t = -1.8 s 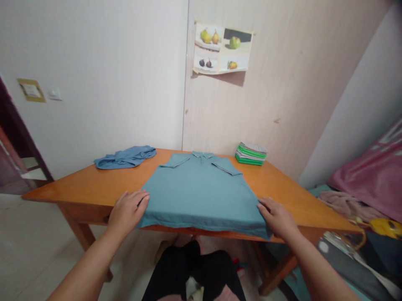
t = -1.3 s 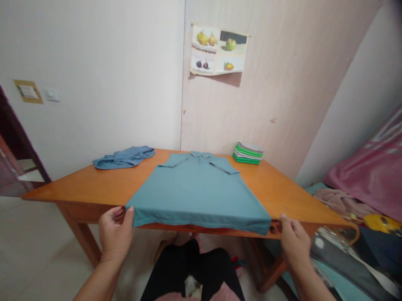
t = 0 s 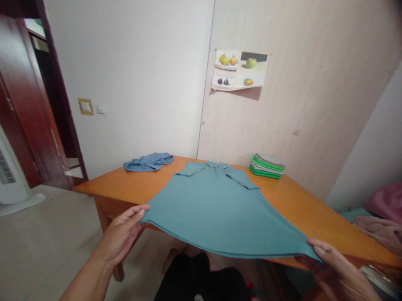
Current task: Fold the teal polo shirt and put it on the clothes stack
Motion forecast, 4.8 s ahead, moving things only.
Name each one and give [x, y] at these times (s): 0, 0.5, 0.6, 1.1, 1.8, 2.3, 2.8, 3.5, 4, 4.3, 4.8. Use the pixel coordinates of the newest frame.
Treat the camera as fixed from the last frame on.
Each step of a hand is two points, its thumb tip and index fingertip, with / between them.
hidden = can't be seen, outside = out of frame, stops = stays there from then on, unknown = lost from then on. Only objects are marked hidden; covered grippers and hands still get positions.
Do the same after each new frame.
teal polo shirt: [218, 209] [219, 199] [222, 196] [227, 173] [219, 176] [214, 186] [216, 190] [218, 189] [216, 190] stops
left hand: [146, 211]/[149, 208] [116, 194]/[129, 185] [111, 187]/[127, 177] [147, 143]/[155, 140] [182, 142]/[183, 143] [184, 156]/[183, 157] [187, 158]/[187, 162] [203, 164]/[203, 166] [211, 170]/[212, 168] [214, 173]/[212, 169] [215, 174]/[213, 170]

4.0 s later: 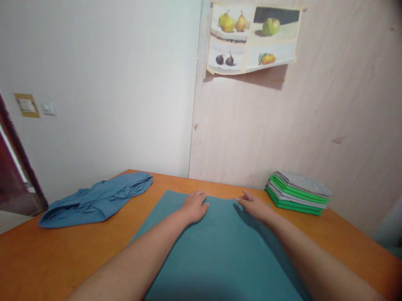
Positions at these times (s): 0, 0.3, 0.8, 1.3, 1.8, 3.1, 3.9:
teal polo shirt: [220, 245] [219, 247] [219, 247] [216, 240] [212, 239] [222, 243] [222, 243]
left hand: [209, 206]/[210, 199] [215, 213]/[211, 202] [216, 217]/[213, 208] [227, 244]/[221, 231] [224, 243]/[217, 226] [216, 241]/[206, 222] [172, 246]/[167, 225]
right hand: [236, 202]/[236, 196] [226, 213]/[229, 203] [272, 213]/[269, 212] outside outside [264, 257]/[269, 238] [264, 257]/[264, 239]

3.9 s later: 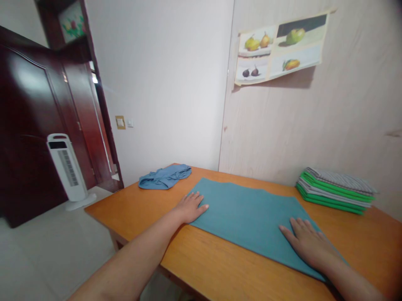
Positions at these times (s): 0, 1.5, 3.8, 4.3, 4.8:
teal polo shirt: [246, 217] [236, 210] [262, 206] [269, 190] [251, 200]
left hand: [209, 207]/[204, 198] [313, 242]/[316, 249] [266, 115]/[264, 111] [212, 120]/[214, 122] [201, 137]/[200, 137]
right hand: [284, 233]/[287, 223] [326, 218]/[328, 229] [251, 253]/[247, 251] [361, 213]/[345, 210] [319, 166]/[319, 173]

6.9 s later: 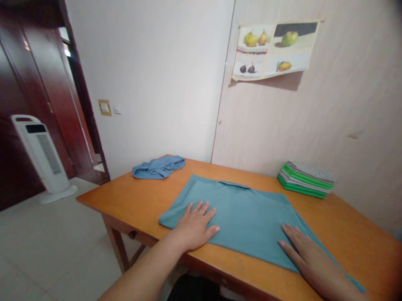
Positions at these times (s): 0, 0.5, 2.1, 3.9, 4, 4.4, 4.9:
teal polo shirt: [242, 219] [242, 219] [242, 219] hidden hidden [231, 221] [231, 221]
left hand: [219, 228]/[216, 211] [218, 231]/[215, 212] [242, 200]/[237, 192] unknown
right hand: [280, 244]/[280, 227] [282, 250]/[281, 230] [239, 195]/[241, 189] unknown

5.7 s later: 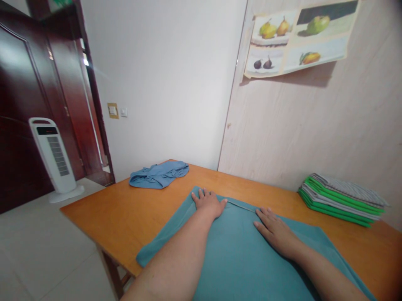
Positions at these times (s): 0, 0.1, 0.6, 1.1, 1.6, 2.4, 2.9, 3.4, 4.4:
left hand: [226, 199]/[211, 193] [226, 199]/[212, 192] [247, 217]/[240, 203] unknown
right hand: [255, 225]/[255, 212] [254, 224]/[255, 212] [253, 222]/[255, 211] [262, 217]/[270, 209] [265, 217]/[273, 210] [270, 215]/[274, 207] [286, 211]/[285, 207] [273, 215]/[272, 207] [252, 237]/[249, 243]

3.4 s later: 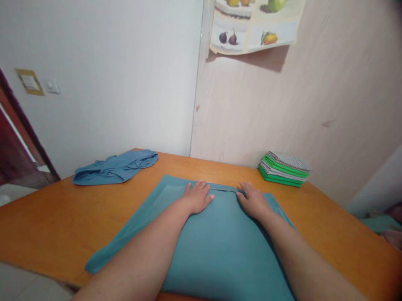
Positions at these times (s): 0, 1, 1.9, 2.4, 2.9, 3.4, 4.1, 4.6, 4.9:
right hand: [237, 192]/[238, 184] [219, 214]/[216, 220] [239, 190]/[238, 190] [253, 186]/[255, 186] [265, 187]/[267, 187] [271, 186]/[273, 186] [266, 186]/[268, 185] [250, 184]/[251, 183] unknown

